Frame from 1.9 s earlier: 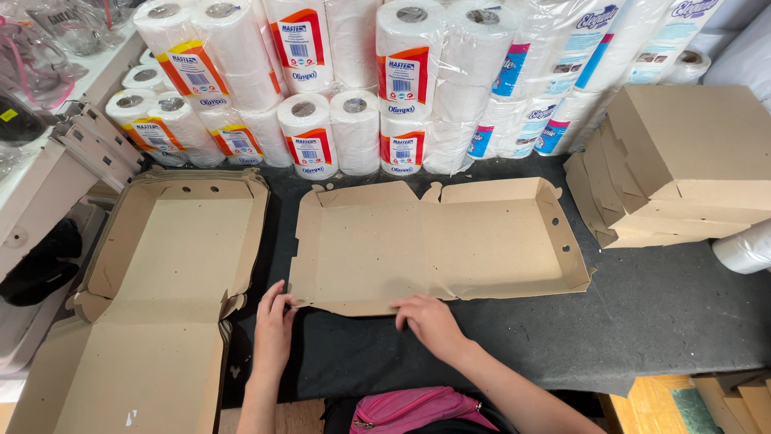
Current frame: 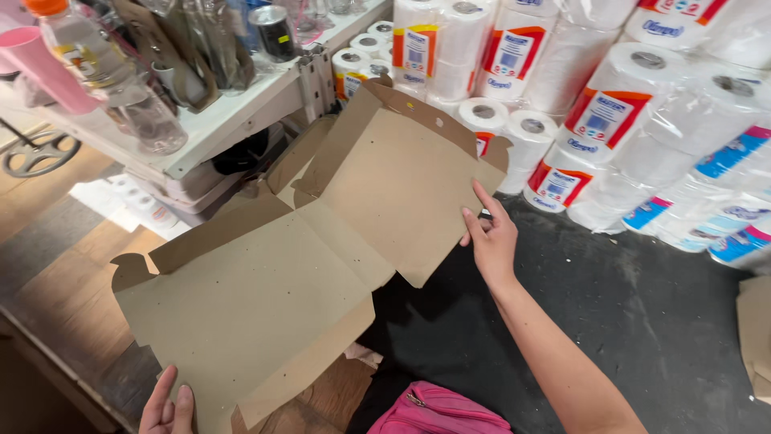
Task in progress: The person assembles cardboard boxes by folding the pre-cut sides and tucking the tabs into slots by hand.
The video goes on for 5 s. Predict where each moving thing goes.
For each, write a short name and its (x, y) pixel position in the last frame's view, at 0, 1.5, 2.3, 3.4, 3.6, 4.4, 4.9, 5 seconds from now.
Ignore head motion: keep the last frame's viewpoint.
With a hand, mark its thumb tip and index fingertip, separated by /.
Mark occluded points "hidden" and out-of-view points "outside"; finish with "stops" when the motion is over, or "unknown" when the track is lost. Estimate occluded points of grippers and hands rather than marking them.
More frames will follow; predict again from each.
brown cardboard pizza box: (331, 247) (325, 218) stops
brown cardboard pizza box: outside outside outside outside outside (554, 264) (565, 259) (564, 252)
left hand: (189, 391)/(174, 370) (246, 332)/(208, 319) (531, 348)/(536, 329) (529, 347)/(533, 327) (541, 331)/(546, 290) (535, 283)/(554, 267) (539, 295)/(558, 270) (539, 297)/(558, 273)
right hand: (464, 212)/(475, 184) (406, 301)/(400, 275) outside outside outside (616, 313)/(642, 270) (621, 330)/(657, 268) (615, 316)/(652, 260)

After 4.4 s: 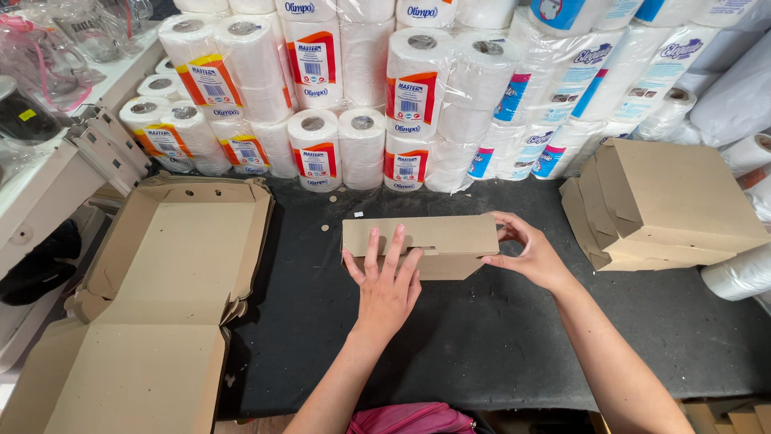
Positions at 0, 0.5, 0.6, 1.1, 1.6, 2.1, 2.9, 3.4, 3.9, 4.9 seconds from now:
brown cardboard pizza box: (420, 245) (423, 240) (419, 234) (420, 228) (418, 231) (419, 232) (421, 230) (423, 234) (423, 232) (466, 239)
left hand: (413, 268)/(421, 248) (420, 276)/(425, 250) (421, 279)/(425, 252) (390, 279)/(365, 234) (387, 294)/(358, 248) (387, 295)/(358, 250) (380, 293)/(357, 252) (366, 276)/(358, 278) (351, 266)/(345, 271) (392, 316)/(397, 305)
right hand: (483, 262)/(487, 217) (484, 282)/(491, 217) (476, 273)/(484, 212) (471, 272)/(481, 234) (491, 259)/(481, 256) (476, 261)/(477, 274) (542, 245)/(520, 266) (534, 242)/(515, 269) (539, 243)/(520, 269) (546, 237)/(540, 229)

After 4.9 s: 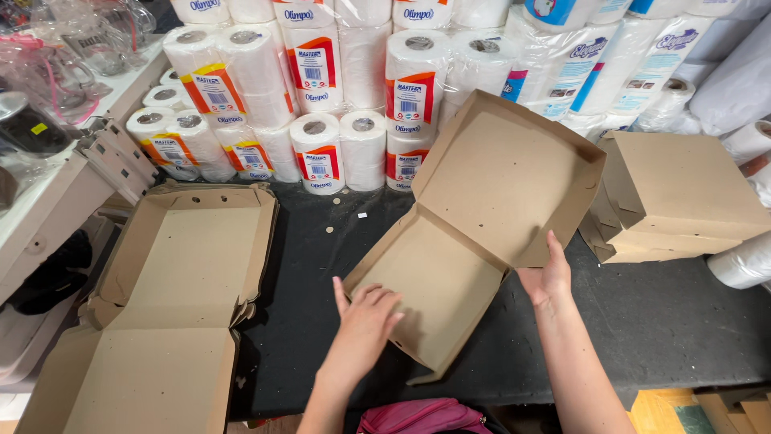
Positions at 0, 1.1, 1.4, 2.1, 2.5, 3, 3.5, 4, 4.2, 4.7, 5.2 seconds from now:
brown cardboard pizza box: (467, 235) (455, 243) (455, 244) (453, 244) (455, 245) (455, 244) (458, 247) (398, 257) (373, 255) stops
left hand: (397, 314)/(401, 304) (403, 315)/(419, 291) (403, 316)/(419, 291) (403, 315)/(418, 292) (433, 298)/(433, 297) (435, 296)/(427, 306) (427, 299)/(420, 303) (367, 303)/(355, 314) (382, 312)/(373, 310) (425, 317)/(426, 312) (420, 318)/(423, 311)
right hand: (548, 231)/(542, 224) (478, 316)/(470, 314) (445, 312)/(442, 297) (447, 304)/(440, 306) (445, 306)/(438, 305) (446, 304)/(438, 304) (477, 307)/(468, 306) (469, 310)/(465, 310) (444, 302)/(440, 304) (496, 315)/(493, 305) (483, 308)/(480, 312)

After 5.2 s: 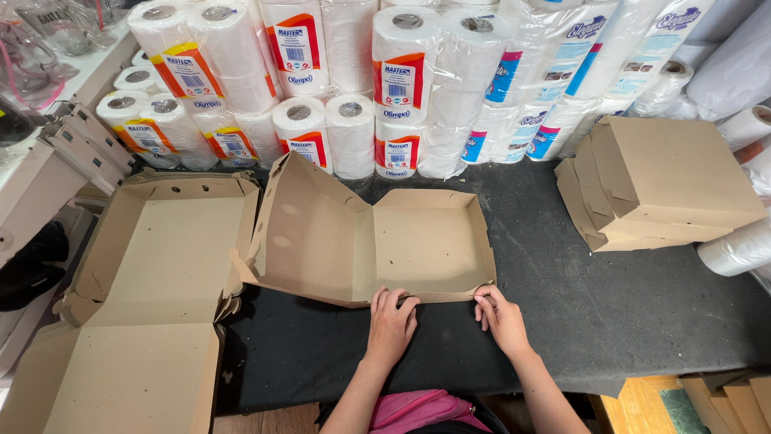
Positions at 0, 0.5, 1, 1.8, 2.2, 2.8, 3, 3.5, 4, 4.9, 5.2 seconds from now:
brown cardboard pizza box: (367, 245) (366, 246) (364, 246) (362, 244) (380, 253) (370, 199) (363, 193) (386, 239) (380, 244) (423, 255) (432, 260)
left hand: (413, 308)/(417, 302) (415, 307)/(418, 306) (465, 316)/(464, 308) (447, 281)/(434, 283) (404, 198)/(400, 185) (337, 123)/(312, 120) (286, 170)/(274, 164) (324, 311)/(325, 292) (394, 293)/(399, 297) (405, 306)/(406, 313) (330, 315)/(328, 321)
right hand: (477, 297)/(475, 301) (481, 299)/(477, 302) (477, 304)/(470, 306) (492, 265)/(504, 241) (531, 245)/(539, 215) (446, 321)/(434, 292) (423, 331)/(410, 309) (444, 321)/(439, 300) (464, 301)/(458, 304) (534, 298)/(532, 302) (464, 310)/(457, 302)

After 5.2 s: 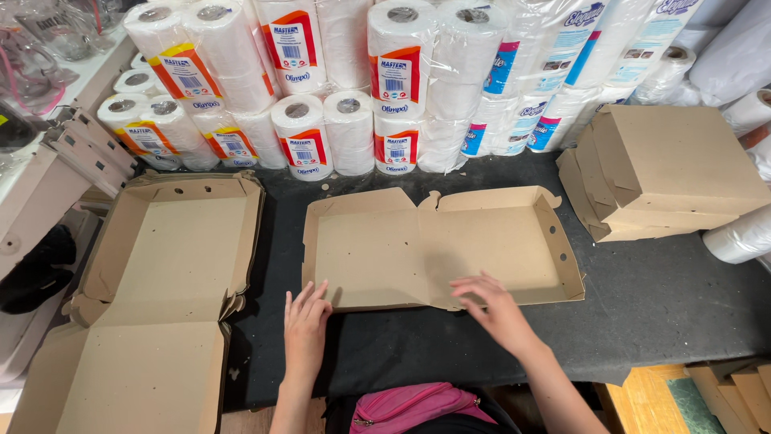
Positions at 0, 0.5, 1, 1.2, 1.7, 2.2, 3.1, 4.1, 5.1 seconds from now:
brown cardboard pizza box: (431, 253) (432, 254) (429, 258) (430, 257) (395, 274) (178, 317) (156, 318) stops
left hand: (331, 310)/(330, 316) (304, 325)/(322, 316) (289, 300)/(300, 298) (303, 289)/(305, 279) (258, 371)/(251, 336) outside outside (325, 325)/(316, 297) (428, 315)/(430, 293)
right hand: (464, 302)/(457, 294) (397, 310)/(376, 305) (396, 355)/(382, 343) (467, 330)/(462, 312) (497, 302)/(498, 284) (314, 254)/(306, 232) (204, 387)/(188, 354) (476, 321)/(470, 301) (717, 165)/(701, 191)

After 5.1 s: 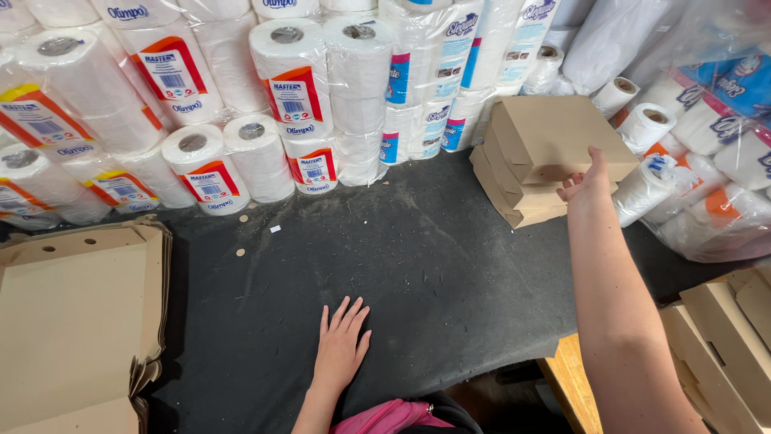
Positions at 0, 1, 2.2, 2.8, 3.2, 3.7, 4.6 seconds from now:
brown cardboard pizza box: (563, 136) (364, 233) (309, 292) (312, 280) (315, 271) (302, 273) (294, 286)
left hand: (369, 331)/(367, 307) (364, 308)/(396, 283) (334, 302)/(353, 280) (355, 298)/(353, 265) (360, 306)/(358, 275) (317, 309)/(277, 266) (317, 325)/(290, 284)
right hand: (592, 146)/(585, 169) (434, 254)/(456, 233) (405, 272)/(416, 221) (410, 262)/(418, 231) (416, 237)/(410, 198) (410, 250)/(409, 240) (419, 246)/(420, 265)

